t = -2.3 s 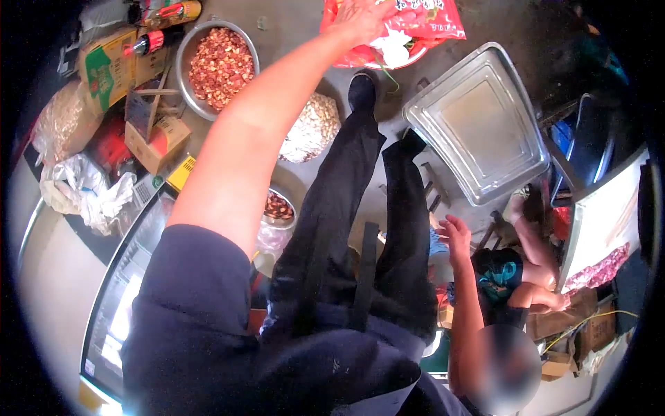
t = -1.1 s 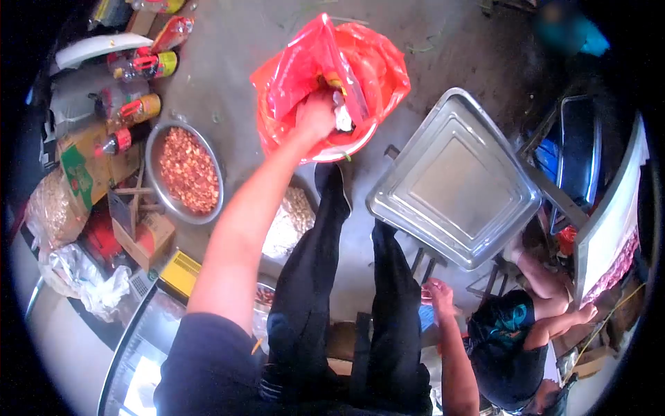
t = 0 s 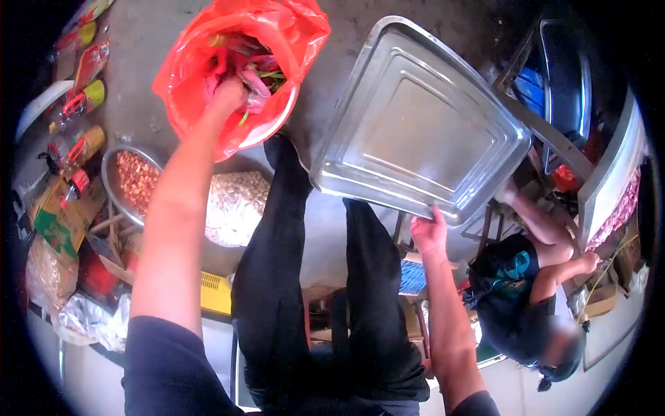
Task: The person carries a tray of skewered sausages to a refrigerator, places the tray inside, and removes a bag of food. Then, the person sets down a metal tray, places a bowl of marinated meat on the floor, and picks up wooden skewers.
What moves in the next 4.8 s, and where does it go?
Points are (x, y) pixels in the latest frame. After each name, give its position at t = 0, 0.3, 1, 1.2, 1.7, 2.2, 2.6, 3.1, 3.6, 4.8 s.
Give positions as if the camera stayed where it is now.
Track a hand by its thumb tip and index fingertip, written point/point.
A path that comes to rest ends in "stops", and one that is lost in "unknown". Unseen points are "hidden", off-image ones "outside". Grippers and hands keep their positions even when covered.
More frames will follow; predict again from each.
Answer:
rectangular metal tray: (418, 127) (422, 145) (398, 176) (385, 177) (331, 125) (188, 75) (255, 60) (356, 110) (563, 349) (620, 218)
red plastic food packet: (245, 89) (226, 86) stops
left hand: (247, 86)/(248, 77) (247, 104)/(242, 88) (246, 212)/(248, 198) (244, 204)/(246, 193) (234, 212)/(237, 197) (229, 225)/(239, 234) (232, 220)/(248, 228) (227, 244)/(228, 238) outside/(148, 399) (620, 195)/(619, 163)
right hand: (436, 206)/(428, 201) (428, 227)/(427, 221) (434, 287)/(435, 272) (434, 317)/(438, 292) outside/(351, 368) (343, 333)/(351, 312) (391, 305)/(388, 295) (413, 307)/(407, 300) (420, 347)/(416, 337) (494, 316)/(489, 314)

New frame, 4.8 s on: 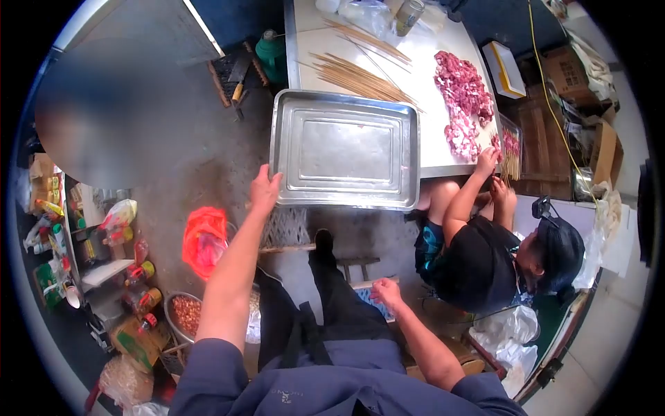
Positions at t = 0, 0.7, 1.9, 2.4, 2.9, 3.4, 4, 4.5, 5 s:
rectangular metal tray: (346, 151) (332, 154) stops
steel bowl of marinated wings: (298, 370) (298, 370) (298, 370) (298, 370) (298, 370) (298, 370) (294, 366) (284, 370) (274, 381)
left hand: (280, 175)/(271, 168) (264, 319)/(265, 319) (332, 390)/(336, 390) (325, 402)/(325, 400) (322, 397)/(322, 396) (315, 379)/(318, 378) (315, 383)/(317, 379) (292, 391)/(297, 389) (263, 400)/(266, 400)
right hand: (374, 283)/(372, 285) (370, 284)/(369, 285) (275, 309)/(278, 305) (275, 367)/(277, 363) (278, 385)/(280, 382) (270, 365)/(269, 358) (274, 362)/(274, 356) (267, 352)/(268, 348) (275, 362)/(279, 359)

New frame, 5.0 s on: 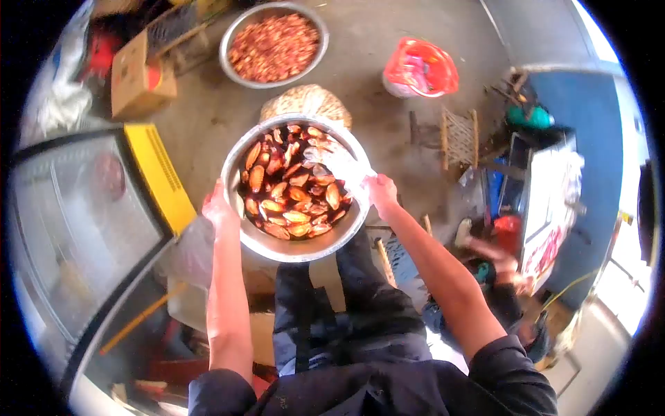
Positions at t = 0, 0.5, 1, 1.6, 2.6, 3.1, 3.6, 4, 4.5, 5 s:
steel bowl of marinated wings: (297, 187) (429, 166) (477, 156) (479, 141) stops
clear plastic glove: (339, 164) (339, 164) (339, 164) (339, 164) (495, 166) (509, 145) (506, 88) (502, 76) (502, 76) hidden
left hand: (218, 181)/(219, 187) (387, 98)/(382, 105) (473, 94)/(466, 96) (482, 95)/(475, 95) (494, 159)/(502, 158) (508, 144)/(507, 143) (505, 85)/(503, 79) (459, 75)/(450, 65) (484, 120)/(478, 119) (524, 170)/(518, 169)
right hand: (365, 178)/(365, 182) (468, 201)/(462, 208) (494, 203)/(485, 209) (487, 185)/(481, 188) (486, 179)/(482, 182) (502, 173)/(495, 177) (486, 187)/(483, 189) (489, 185)/(484, 188) (521, 191)/(516, 192) (563, 203)/(563, 204)

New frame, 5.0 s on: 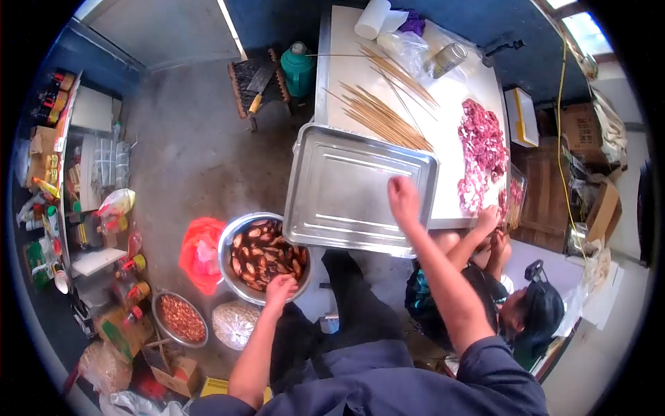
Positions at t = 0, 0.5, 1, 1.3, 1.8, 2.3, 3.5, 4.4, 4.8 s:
bundle of wooden skewers: (384, 118) (370, 108) (367, 108) (371, 98) (356, 56) (312, 155) (336, 179) (350, 217) (318, 229)
left hand: (293, 279)/(292, 276) (334, 249)/(335, 253) (353, 240)/(354, 240) (353, 248)/(353, 248) (352, 224)/(349, 218) (386, 164)/(381, 145) (360, 168)/(364, 192) (360, 207)/(365, 220) (332, 223)/(338, 228)
right hand: (392, 183)/(394, 182) (391, 131)/(399, 118) (389, 125)/(392, 122) (391, 116)/(393, 111) (370, 88)/(380, 92) (348, 173)/(348, 168) (368, 208)/(370, 205) (364, 198)/(360, 193) (400, 213)/(402, 211)

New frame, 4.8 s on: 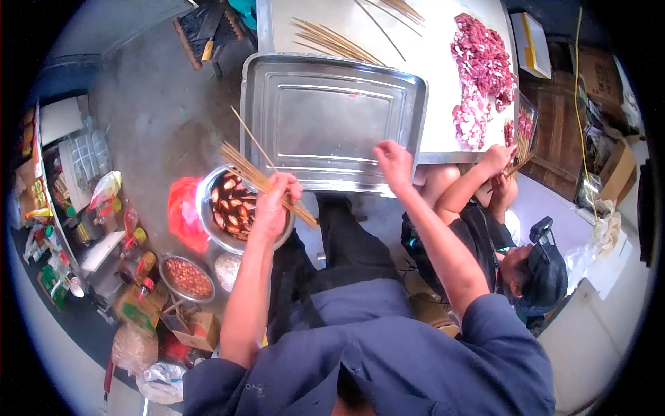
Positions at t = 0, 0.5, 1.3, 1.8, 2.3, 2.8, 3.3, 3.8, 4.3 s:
bundle of wooden skewers: (268, 186) (246, 198) (247, 203) (246, 207) (245, 209) (244, 211) (245, 208) (243, 205) (230, 228)
left hand: (284, 176)/(293, 181) (256, 185)/(263, 189) (257, 191)/(264, 195) (255, 195)/(262, 199) (255, 195)/(262, 198) (254, 199)/(261, 201) (257, 197)/(263, 199) (254, 194)/(261, 196) (240, 218)/(247, 219)
right hand: (377, 149)/(379, 146) (398, 151)/(403, 151) (398, 143)/(402, 146) (399, 140)/(402, 142) (385, 126)/(389, 127) (356, 93)/(358, 95) (352, 94)/(357, 97) (352, 96)/(356, 99) (311, 129)/(313, 132)

